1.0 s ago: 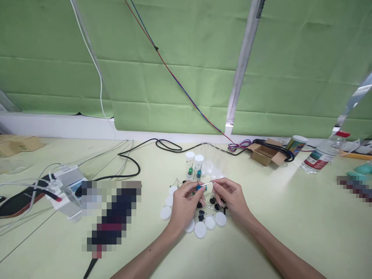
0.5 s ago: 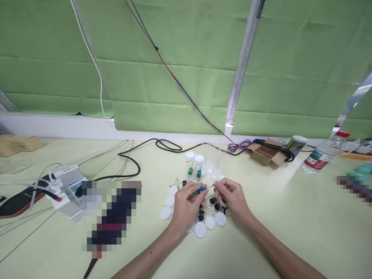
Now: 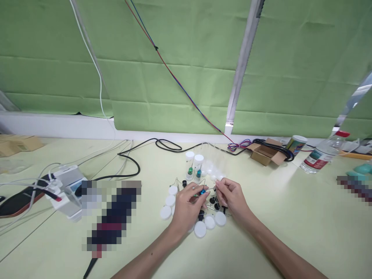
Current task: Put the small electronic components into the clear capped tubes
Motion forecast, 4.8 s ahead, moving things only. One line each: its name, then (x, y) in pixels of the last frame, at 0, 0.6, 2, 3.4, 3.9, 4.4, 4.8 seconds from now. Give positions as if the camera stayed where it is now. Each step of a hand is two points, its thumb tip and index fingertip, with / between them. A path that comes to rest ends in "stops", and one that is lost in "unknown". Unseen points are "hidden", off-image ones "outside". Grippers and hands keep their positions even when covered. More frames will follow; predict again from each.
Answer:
blue metallic component with wire leads: (202, 191) (203, 193) (200, 188) (199, 189) (201, 193) (210, 195) (206, 199)
left hand: (207, 193)/(210, 192) (209, 193)/(212, 194) (205, 189)/(202, 185) (204, 188)/(200, 185) (206, 193)/(204, 187) (208, 197)/(205, 187) (205, 199)/(206, 183)
right hand: (217, 180)/(221, 192) (216, 182)/(222, 193) (212, 187)/(216, 197) (211, 189)/(207, 186) (214, 188)/(211, 186) (215, 189)/(213, 193) (210, 196)/(206, 199)

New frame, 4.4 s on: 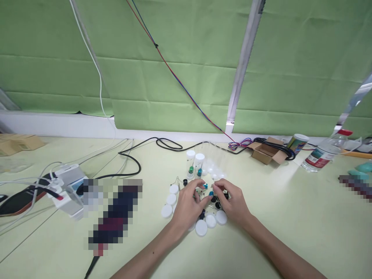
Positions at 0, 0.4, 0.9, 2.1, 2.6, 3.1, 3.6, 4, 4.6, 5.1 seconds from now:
blue metallic component with wire leads: (210, 194) (207, 198) (207, 198) (208, 194) (191, 188) (187, 192) stops
left hand: (209, 196)/(206, 186) (206, 198)/(207, 182) (206, 198)/(210, 184) (209, 195)/(211, 181) (191, 181)/(188, 169) (188, 183)/(180, 170) (192, 185)/(186, 173) (192, 184)/(186, 175) (187, 180)/(181, 175) (190, 182)/(183, 177)
right hand: (216, 188)/(214, 192) (211, 195)/(207, 198) (214, 198)/(208, 199) (218, 196)/(214, 195) (222, 183)/(219, 185) (212, 191)/(208, 187) (212, 189)/(207, 188) (206, 185)/(206, 189) (212, 185)/(210, 191) (219, 198)/(217, 201)

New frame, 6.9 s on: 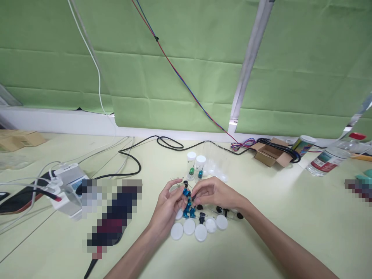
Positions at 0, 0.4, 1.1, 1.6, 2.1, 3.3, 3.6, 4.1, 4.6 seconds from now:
left hand: (186, 186)/(183, 180) (185, 184)/(182, 182) (186, 185)/(186, 187) (188, 186)/(187, 186) (190, 187)/(190, 186) stops
right hand: (196, 206)/(191, 199) (192, 198)/(190, 192) (193, 192)/(192, 187) (193, 191)/(193, 184) (192, 185)/(193, 186) (192, 184)/(197, 196) (194, 180)/(200, 198) (191, 190)/(194, 190) (194, 180)/(198, 201)

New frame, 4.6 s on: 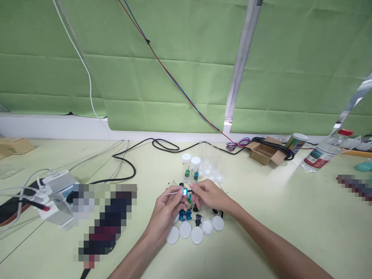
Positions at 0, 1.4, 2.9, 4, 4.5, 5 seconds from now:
left hand: (185, 191)/(185, 190) (185, 190)/(185, 189) (177, 185)/(185, 188) (174, 188)/(181, 192) (174, 189)/(180, 203) (175, 192)/(180, 201)
right hand: (189, 183)/(193, 204) (188, 195)/(189, 190) (188, 189)/(194, 196) stops

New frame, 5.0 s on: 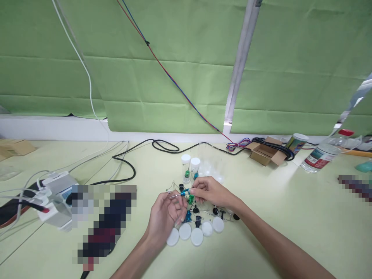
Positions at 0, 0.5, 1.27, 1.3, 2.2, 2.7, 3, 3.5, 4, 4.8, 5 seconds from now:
left hand: (175, 193)/(179, 202) (179, 189)/(180, 203) (180, 188)/(180, 210) (181, 189)/(180, 211) (178, 189)/(176, 208) (182, 190)/(178, 212) stops
right hand: (189, 193)/(194, 196) (189, 189)/(197, 199) (190, 184)/(197, 207) (190, 184)/(198, 208) (187, 197)/(189, 194) (189, 186)/(195, 205) (191, 182)/(197, 205) (187, 192)/(193, 200) (190, 183)/(196, 208) (189, 188)/(193, 204) (189, 189)/(194, 204)

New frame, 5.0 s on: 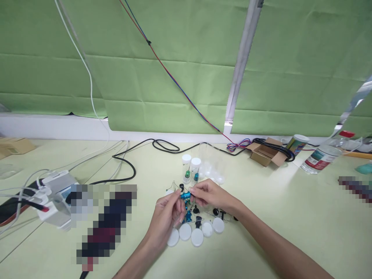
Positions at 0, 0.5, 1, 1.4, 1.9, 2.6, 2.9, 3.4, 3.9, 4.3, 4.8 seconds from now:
left hand: (182, 189)/(178, 213) (178, 185)/(180, 197) (168, 183)/(177, 184) (172, 185)/(178, 182) (179, 186)/(181, 183) (181, 187)/(183, 183) (180, 186)/(183, 184) (175, 185)/(179, 187) (177, 185)/(181, 188) (175, 183)/(180, 192) (171, 183)/(179, 195)
right hand: (190, 189)/(195, 204) (192, 190)/(194, 197) (189, 195)/(191, 195) (186, 201)/(189, 199) (188, 197)/(190, 197) (190, 186)/(194, 205) (190, 184)/(194, 208) (187, 196)/(189, 195) (188, 193)/(193, 202) (188, 187)/(192, 206) (188, 186)/(193, 212)

